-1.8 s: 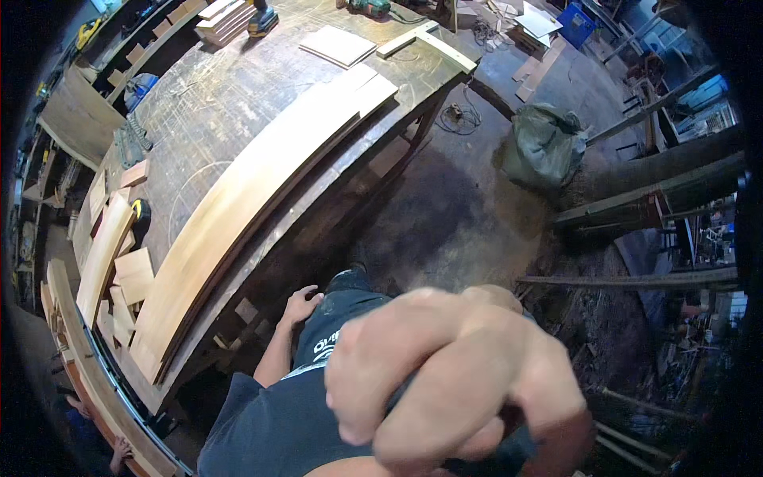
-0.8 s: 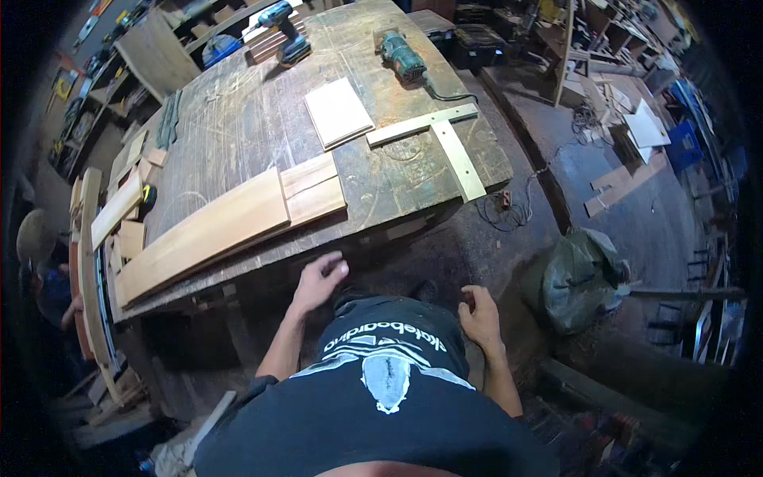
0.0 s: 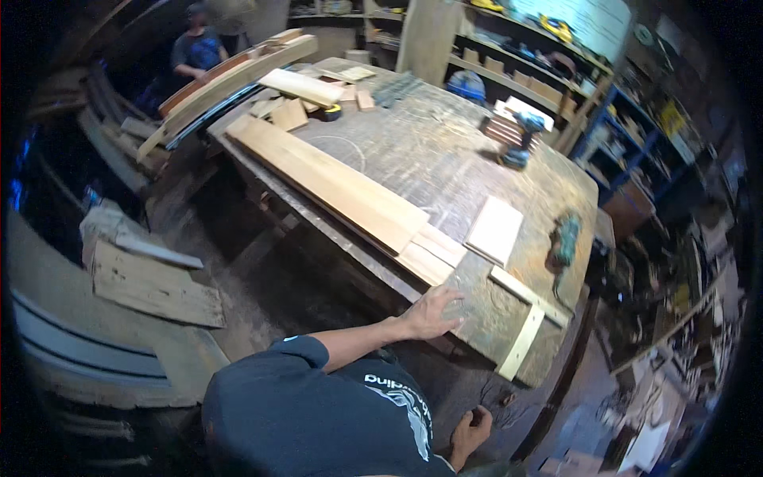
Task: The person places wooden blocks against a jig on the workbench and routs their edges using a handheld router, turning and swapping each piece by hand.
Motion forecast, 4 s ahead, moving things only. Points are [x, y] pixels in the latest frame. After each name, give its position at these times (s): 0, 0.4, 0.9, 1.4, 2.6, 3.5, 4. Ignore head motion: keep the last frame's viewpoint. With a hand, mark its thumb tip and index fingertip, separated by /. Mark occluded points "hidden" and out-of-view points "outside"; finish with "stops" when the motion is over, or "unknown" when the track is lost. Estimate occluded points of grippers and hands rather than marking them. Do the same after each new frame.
left hand: [460, 321]/[462, 297] [417, 259]/[411, 237] [393, 242]/[385, 224] stops
right hand: [469, 411]/[478, 405] [517, 347]/[531, 344] [513, 337]/[522, 342] [513, 345]/[529, 348] [514, 337]/[525, 344] stops

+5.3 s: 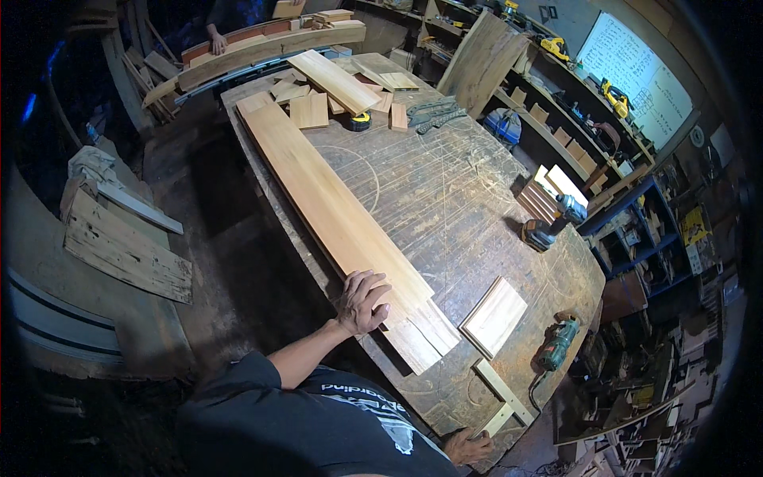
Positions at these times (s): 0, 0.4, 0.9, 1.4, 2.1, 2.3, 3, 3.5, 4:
right hand: [472, 430]/[487, 435] [472, 431]/[487, 435] [472, 430]/[485, 435] [472, 430]/[486, 433] [463, 432]/[479, 435] [463, 432]/[479, 435] [472, 453]/[483, 452] outside outside

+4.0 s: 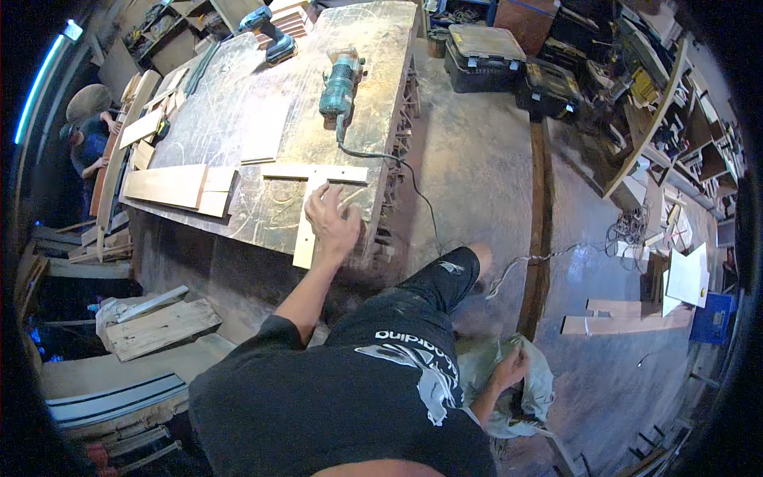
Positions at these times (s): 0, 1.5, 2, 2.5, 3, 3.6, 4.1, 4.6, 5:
light rectangular wooden panel: [286, 1] [286, 1] [289, 2] [278, 7] [276, 6] outside [316, 9] [314, 12] [308, 23]
stack of wooden panels: [290, 18] [290, 18] [290, 18] [289, 29] [290, 24] [332, 21] [324, 31] [319, 37] [319, 37]
left hand: [355, 206]/[341, 188] [404, 23]/[388, 23] [400, 24]/[383, 28] [317, 0]/[308, 26] [279, 19]/[278, 37] [344, 21]/[336, 41] [335, 25]/[326, 48] [416, 14]/[393, 18] [453, 53]/[444, 58]
right hand: [518, 348]/[522, 348] outside [301, 1]/[300, 10] [287, 14]/[288, 23] [289, 16]/[288, 29] [347, 10]/[341, 21] [334, 23]/[328, 36] [326, 19]/[321, 35] [315, 28]/[316, 33]

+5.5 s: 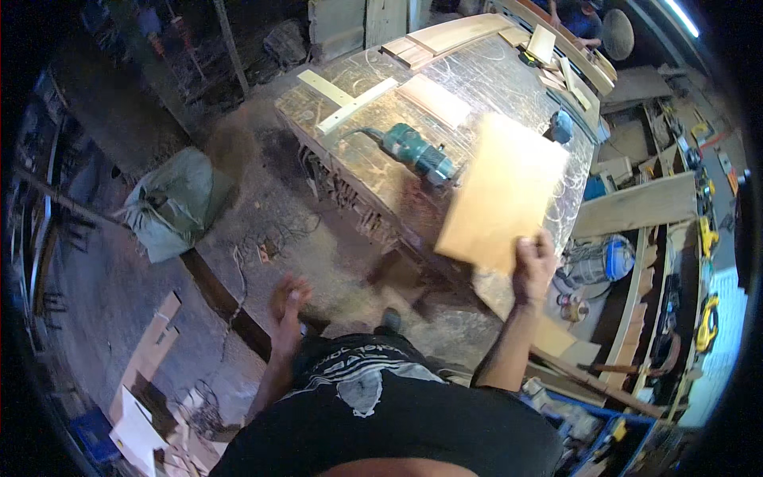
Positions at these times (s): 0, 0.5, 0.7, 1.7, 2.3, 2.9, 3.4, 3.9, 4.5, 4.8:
green handheld router: [420, 154] [420, 154] [430, 155] [396, 218] [59, 169] [62, 199] [62, 194] [68, 198] [113, 115] [143, 70]
light rectangular wooden panel: [502, 194] [186, 241] [178, 216] [303, 96] [258, 79] [293, 104] [293, 113] [306, 114] [295, 88] [295, 88]
left hand: [297, 293]/[297, 274] [176, 252]/[189, 242] [169, 231]/[177, 227] [309, 93]/[320, 94] [255, 84]/[259, 85] [319, 96]/[317, 93] [308, 100]/[312, 103] [289, 134]/[319, 123] [126, 94]/[115, 82] [140, 72]/[135, 49]
right hand: [519, 240]/[524, 226] [370, 168]/[383, 151] [432, 170]/[453, 145] [416, 210]/[422, 187] [67, 145]/[47, 167] [68, 185]/[46, 205] [67, 182]/[43, 198] [71, 183]/[47, 205] [130, 130]/[105, 146] [167, 70]/[134, 78]

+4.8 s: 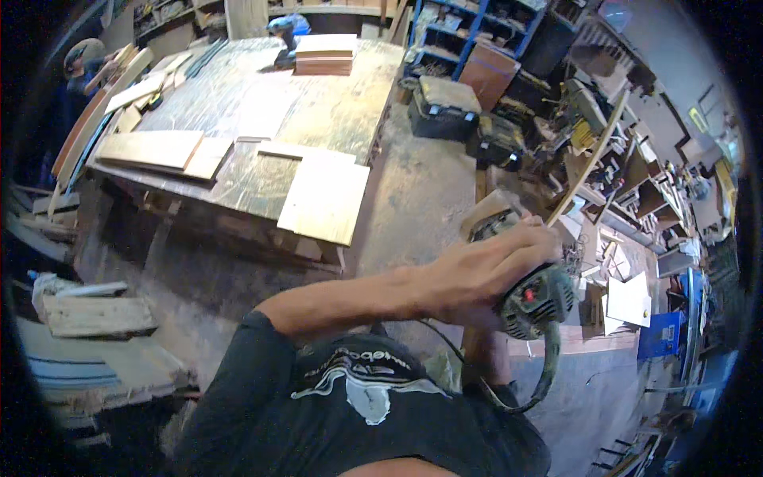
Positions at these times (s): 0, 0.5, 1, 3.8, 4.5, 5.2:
green handheld router: [527, 284] [416, 308] [461, 367] hidden hidden hidden
left hand: [525, 312]/[560, 253] [414, 360]/[421, 277] [415, 397]/[426, 321] unknown
right hand: [496, 221]/[556, 202] [393, 290]/[477, 291] [413, 310]/[516, 319] unknown

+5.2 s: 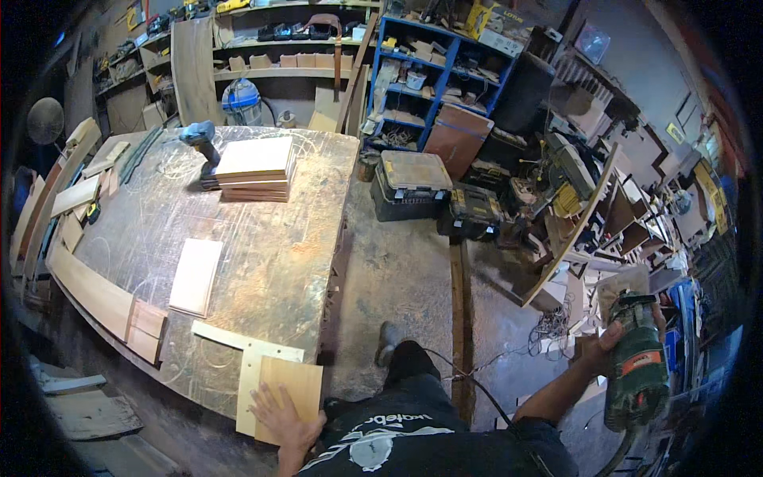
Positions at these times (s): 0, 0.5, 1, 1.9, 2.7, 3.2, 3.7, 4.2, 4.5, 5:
green handheld router: hidden outside outside hidden hidden outside [361, 476] [359, 465] [356, 463] [352, 462]
light rectangular wooden panel: [288, 401] [283, 423] [276, 422] [276, 422] [276, 422] [303, 389] [301, 388] [300, 400] [300, 403] [302, 410]

